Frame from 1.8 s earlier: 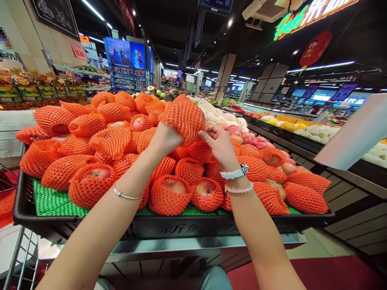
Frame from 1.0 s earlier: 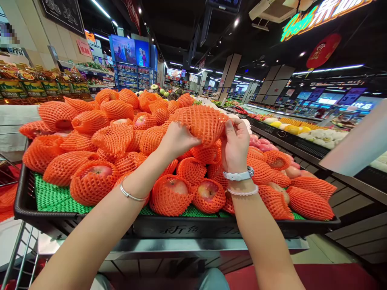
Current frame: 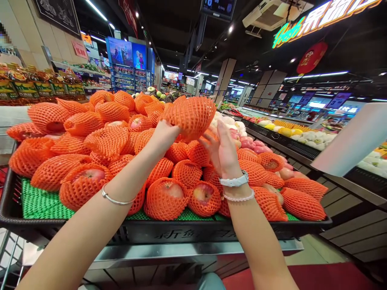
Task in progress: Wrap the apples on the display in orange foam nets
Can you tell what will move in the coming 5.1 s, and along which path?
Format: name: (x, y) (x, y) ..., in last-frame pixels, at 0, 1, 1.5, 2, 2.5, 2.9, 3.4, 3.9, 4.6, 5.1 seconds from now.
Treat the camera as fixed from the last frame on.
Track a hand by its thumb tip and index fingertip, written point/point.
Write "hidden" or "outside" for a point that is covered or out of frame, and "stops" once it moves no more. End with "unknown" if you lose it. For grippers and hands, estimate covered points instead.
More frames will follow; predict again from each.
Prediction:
apple wrapped in orange foam net: (191, 115) (221, 120) (203, 123) (214, 139) (208, 136) (189, 127) (201, 122) (193, 131) (194, 142) (185, 142)
left hand: (194, 121)/(190, 119) (191, 116)/(191, 119) (209, 130)/(200, 115) (222, 160)/(207, 121) (222, 145)/(206, 119) (185, 110)/(196, 114) (181, 108)/(199, 107) (175, 101)/(179, 101) (185, 122)/(192, 123) (182, 128)/(193, 121)
right hand: (217, 122)/(211, 118) (219, 123)/(223, 111) (198, 134)/(209, 113) (237, 129)/(211, 116) (243, 128)/(219, 111) (176, 147)/(201, 115) (191, 147)/(229, 109) (187, 141)/(210, 113) (201, 143)/(198, 126) (172, 165)/(179, 133)

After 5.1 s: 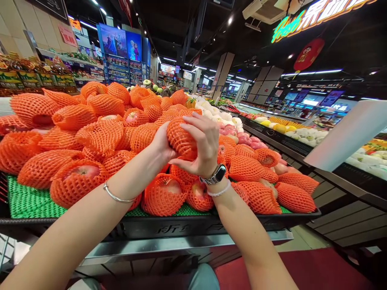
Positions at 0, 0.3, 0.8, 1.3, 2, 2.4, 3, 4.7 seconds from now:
apple wrapped in orange foam net: (183, 137) (193, 138) (189, 139) (188, 140) (185, 141) (187, 142) (188, 141) (224, 125)
left hand: (180, 122)/(191, 115) (183, 122)/(195, 124) (184, 127)/(194, 118) (182, 129)/(189, 120) (179, 128)/(184, 123) (181, 129)/(183, 125) (180, 128)/(186, 123) (217, 124)/(195, 95)
right hand: (170, 160)/(177, 128) (194, 143)/(193, 135) (200, 134)/(188, 124) (193, 137)/(185, 130) (192, 139)/(178, 127) (198, 140)/(183, 126) (203, 140)/(187, 124) (230, 123)/(218, 120)

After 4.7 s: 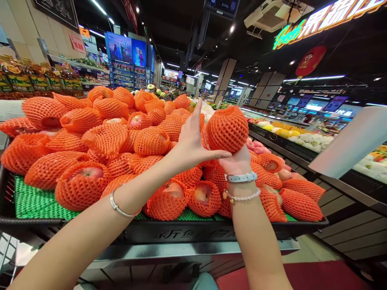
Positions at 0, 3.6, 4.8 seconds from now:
apple wrapped in orange foam net: (227, 130) (154, 113) (154, 113)
orange foam net: hidden outside (184, 133)
left hand: (221, 129)/(200, 100) outside (161, 118)/(175, 110)
right hand: (234, 127)/(222, 124) (195, 136)/(192, 135) (200, 132)/(203, 130)

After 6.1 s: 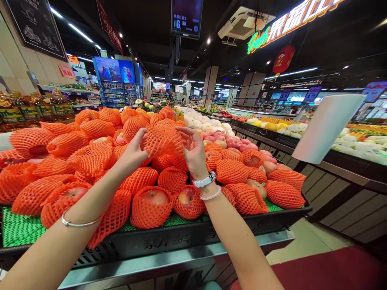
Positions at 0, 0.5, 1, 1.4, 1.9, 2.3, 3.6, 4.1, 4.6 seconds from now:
orange foam net: (163, 141) (163, 140) (163, 143) (161, 149) (140, 134) (131, 131) hidden hidden (145, 140)
pinkish-red apple: hidden hidden hidden hidden hidden hidden (272, 164) (274, 148) (277, 128)
right hand: (174, 142)/(179, 130) (176, 140)/(178, 136) (173, 146)/(168, 131) (159, 162)/(153, 137) (153, 159)/(161, 127) (154, 156)/(155, 135) (268, 154)/(270, 152) unknown

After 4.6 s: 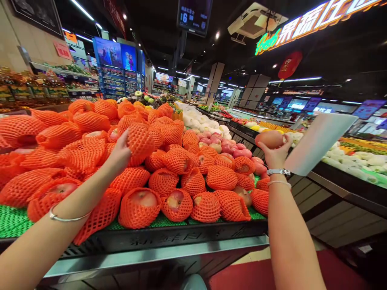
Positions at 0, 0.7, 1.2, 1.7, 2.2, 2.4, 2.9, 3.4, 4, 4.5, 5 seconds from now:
orange foam net: (139, 143) (151, 147) (154, 150) (150, 148) (158, 147) (158, 146) (155, 153) (164, 151) (164, 155) (165, 156) (151, 135)
pinkish-red apple: (270, 140) (171, 136) (158, 148) (148, 149) (153, 147) (154, 146) (154, 153) (159, 151) (160, 155) (162, 156) (151, 137)
left hand: (147, 140)/(142, 131) (157, 165)/(149, 132) (164, 169)/(154, 141) (155, 158)/(142, 149) (155, 159)/(148, 138) (158, 157)/(147, 133) (156, 147)/(160, 145) (161, 155)/(157, 148) (162, 157)/(162, 151) (163, 159)/(160, 154) (144, 136)/(142, 136)
right hand: (257, 142)/(280, 132) (172, 139)/(174, 127) (160, 148)/(160, 133) (160, 152)/(160, 152) (174, 145)/(174, 147) (173, 145)/(176, 143) (157, 158)/(149, 142) (153, 164)/(160, 128) (157, 156)/(155, 136) (175, 140)/(166, 130) (150, 155)/(164, 147)

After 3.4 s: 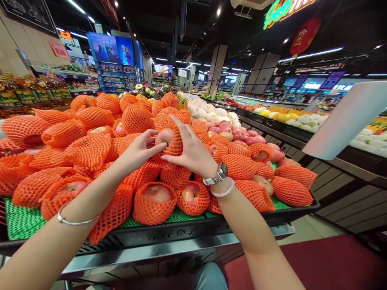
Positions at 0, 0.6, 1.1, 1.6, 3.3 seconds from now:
orange foam net: (174, 140) (176, 144) (176, 145) (158, 122) (156, 124)
pinkish-red apple: (169, 141) (171, 144) (172, 145) (158, 125) (156, 125)
left hand: (171, 145)/(165, 138) (174, 146)/(171, 141) (174, 149)/(170, 144) (151, 123)/(149, 124) (153, 137)/(150, 133)
right hand: (163, 156)/(168, 114) (168, 145)/(164, 123) (186, 126)/(175, 116) (159, 144)/(174, 136) (180, 127)/(173, 117)

